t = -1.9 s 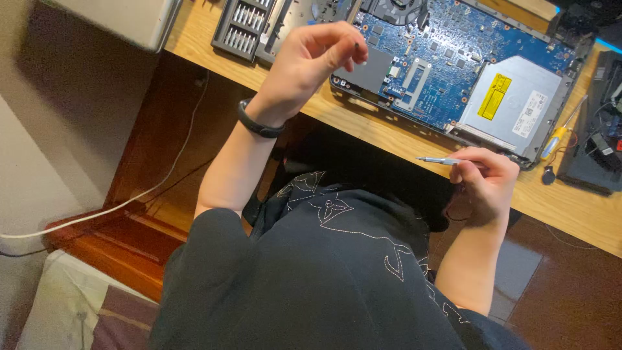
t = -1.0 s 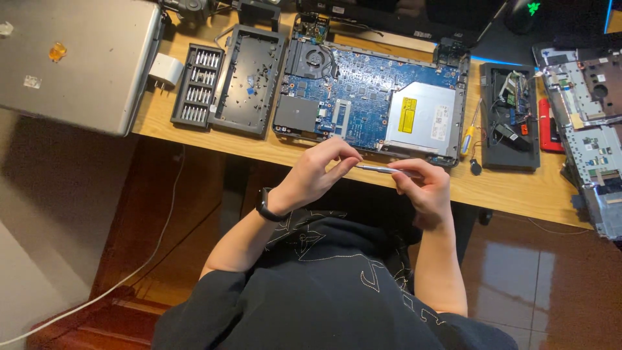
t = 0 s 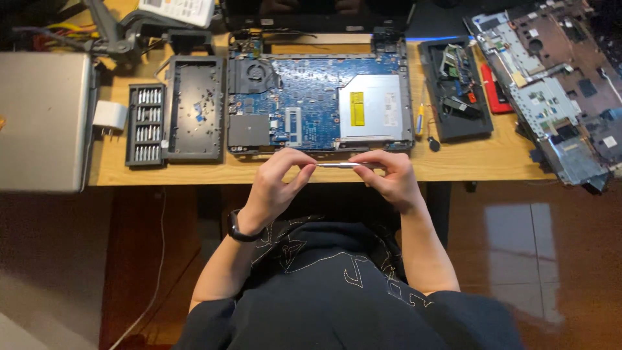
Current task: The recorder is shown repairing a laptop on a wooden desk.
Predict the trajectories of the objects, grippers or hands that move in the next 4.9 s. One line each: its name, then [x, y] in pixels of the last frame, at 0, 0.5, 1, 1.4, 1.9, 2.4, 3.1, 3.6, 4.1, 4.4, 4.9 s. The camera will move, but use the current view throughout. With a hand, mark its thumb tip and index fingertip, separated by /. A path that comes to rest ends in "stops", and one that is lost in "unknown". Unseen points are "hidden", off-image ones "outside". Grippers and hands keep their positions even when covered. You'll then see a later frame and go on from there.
silver precision screwdriver: [354, 165] [355, 167] [357, 161] [354, 160] [326, 95] [267, 80] [256, 86] [280, 100] [283, 98] [311, 93] [369, 111]
tiny black screw: [316, 165] [321, 168] [320, 172] [323, 170] [286, 114] [250, 105] [253, 121] [255, 134] [257, 133] hidden hidden
left hand: [313, 170]/[310, 163] [315, 171]/[313, 165] [320, 177]/[314, 169] [318, 176]/[311, 164] [273, 143]/[257, 128] [278, 144]/[259, 127] [276, 142]/[260, 125] [259, 137]/[243, 123] [257, 138]/[248, 131] [203, 114]/[190, 107] [204, 121]/[196, 118]
right hand: [356, 168]/[354, 161] [356, 172]/[356, 163] [358, 164]/[348, 158] [355, 159]/[346, 159] [319, 94]/[318, 95] [258, 84]/[258, 84] [246, 90]/[248, 90] [269, 100]/[273, 102] [271, 98]/[278, 105] [298, 92]/[303, 101] [361, 105]/[359, 110]

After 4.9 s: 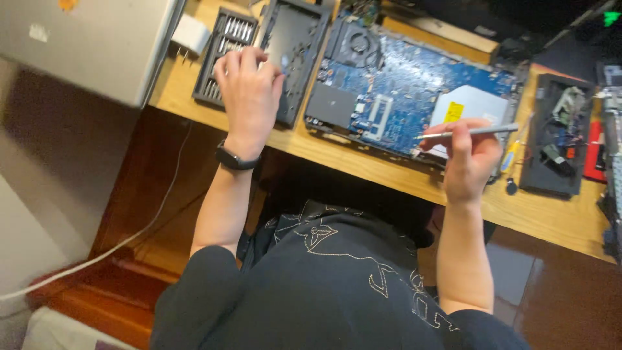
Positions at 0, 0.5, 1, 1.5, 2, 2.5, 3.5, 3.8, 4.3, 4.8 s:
silver precision screwdriver: [466, 132] [490, 188] [476, 216] [453, 215] [454, 205] [461, 211] [460, 205] [476, 160] [375, 51] [361, 46]
tiny black screw: hidden [368, 121] [394, 149] [399, 170] [401, 165] [406, 174] [405, 174] [421, 139] [341, 72] [330, 71]
left hand: [282, 77]/[277, 72] [362, 124]/[360, 116] [384, 145]/[387, 163] [390, 159]/[396, 173] [393, 160]/[397, 165] [399, 176]/[404, 172] [400, 178]/[409, 167] [346, 106]/[355, 106] [334, 116]/[331, 96] [337, 112]/[332, 91]
right hand: [461, 123]/[454, 127] [490, 180]/[478, 178] [471, 213]/[471, 197] [442, 214]/[447, 192] [439, 201]/[444, 186] [450, 210]/[451, 190] [452, 202]/[451, 187] [464, 154]/[459, 143] [360, 53]/[361, 52] [346, 47]/[351, 49]

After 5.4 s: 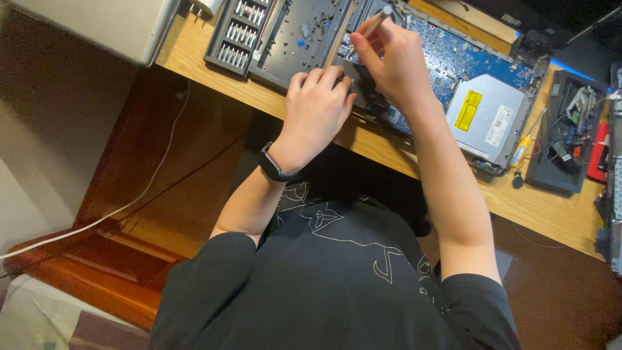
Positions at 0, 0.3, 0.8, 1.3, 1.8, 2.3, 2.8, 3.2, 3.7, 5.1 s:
left hand: [350, 98]/[347, 82] [349, 79]/[346, 73] [352, 62]/[345, 61] [353, 90]/[352, 78] [359, 108]/[356, 93] [357, 110]/[355, 94] [366, 127]/[347, 89] [366, 127]/[345, 88] [368, 128]/[348, 88] [361, 125]/[342, 84]
right hand: [353, 38]/[360, 37] [350, 43]/[362, 42] [351, 49]/[362, 41] [366, 42]/[367, 29] [366, 36]/[367, 30] [348, 55]/[364, 35] [343, 47]/[371, 32] [365, 39]/[369, 34] [355, 55]/[371, 26] [345, 51]/[371, 34]

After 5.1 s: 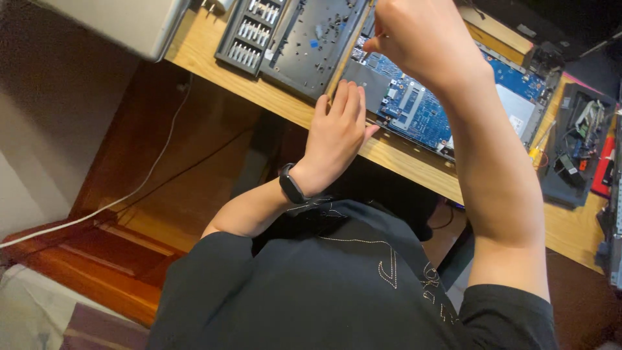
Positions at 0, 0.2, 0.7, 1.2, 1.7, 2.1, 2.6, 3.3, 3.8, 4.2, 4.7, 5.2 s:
silver precision screwdriver: hidden [402, 50] [438, 151] [456, 170] [449, 178] [458, 182] [458, 185] [463, 189] [457, 184] [463, 185] [455, 184] [460, 184]
tiny black screw: hidden hidden hidden hidden [412, 141] [428, 157] [423, 156] [426, 159] [426, 164] [437, 185] [432, 191] [422, 184]
left hand: [374, 128]/[357, 86] [364, 120]/[356, 89] [317, 20]/[315, 17] [315, 10]/[309, 11] [409, 137]/[408, 135] [421, 156]/[422, 157] [415, 155]/[418, 155] [420, 160]/[421, 157] [421, 166]/[425, 159] [432, 187]/[438, 178] [437, 199]/[448, 194] [438, 198]/[452, 180]
right hand: [363, 54]/[390, 39] [400, 55]/[416, 49] [439, 153]/[446, 148] [456, 172]/[464, 170] [451, 183]/[462, 179] [459, 187]/[469, 181] [452, 187]/[466, 183] [455, 192]/[473, 191] [467, 190]/[473, 180] [472, 189]/[461, 179] [468, 182]/[451, 177] [479, 183]/[457, 178]

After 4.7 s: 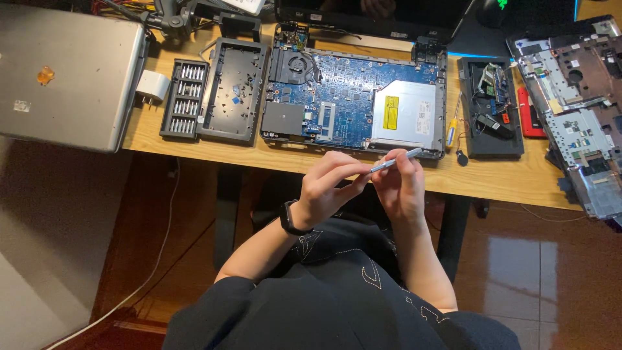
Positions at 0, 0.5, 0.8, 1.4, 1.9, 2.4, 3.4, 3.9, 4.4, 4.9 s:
silver precision screwdriver: [396, 161] [396, 159] [391, 151] [307, 111] [295, 112] [294, 113] [265, 116] hidden hidden hidden
tiny black screw: [369, 172] [366, 171] [355, 163] [281, 135] [276, 137] [275, 137] hidden hidden hidden hidden
left hand: [366, 175]/[366, 166] [367, 174]/[363, 152] [277, 132]/[287, 118] [255, 127]/[263, 123] [256, 129]/[265, 124] [254, 127]/[264, 125] [271, 140]/[264, 128] [273, 135]/[268, 128] [248, 134]/[263, 126] [250, 131]/[262, 127]
right hand: [404, 156]/[390, 157] [409, 153]/[393, 156] [400, 144]/[388, 153] [299, 110]/[301, 112] [283, 113]/[289, 113] [282, 113]/[288, 114] [265, 128]/[277, 121] [267, 128]/[267, 120] [264, 123]/[265, 114] [267, 127]/[288, 111]

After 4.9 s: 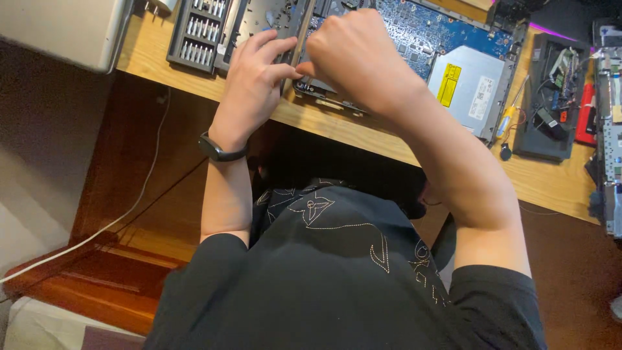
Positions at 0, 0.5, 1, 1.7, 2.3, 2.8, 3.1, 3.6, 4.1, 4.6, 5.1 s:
silver precision screwdriver: hidden hidden hidden hidden hidden hidden hidden hidden hidden [395, 109] [436, 139]
left hand: [279, 75]/[295, 72] [284, 74]/[299, 72] [287, 75]/[294, 74] [281, 73]/[295, 72] [285, 74]/[291, 73] [280, 78]/[291, 76] [284, 75]/[293, 75] [283, 77]/[292, 76] [285, 80]/[292, 77] [285, 92]/[299, 85] [304, 93]/[313, 84]
right hand: [305, 75]/[334, 60] [319, 75]/[329, 63] [307, 72]/[325, 64] [305, 72]/[309, 56] [301, 78]/[321, 78] [315, 63]/[311, 63] [309, 65]/[320, 75] [306, 74]/[319, 77] [305, 76]/[320, 74] [392, 113]/[400, 110] [430, 140]/[430, 138]

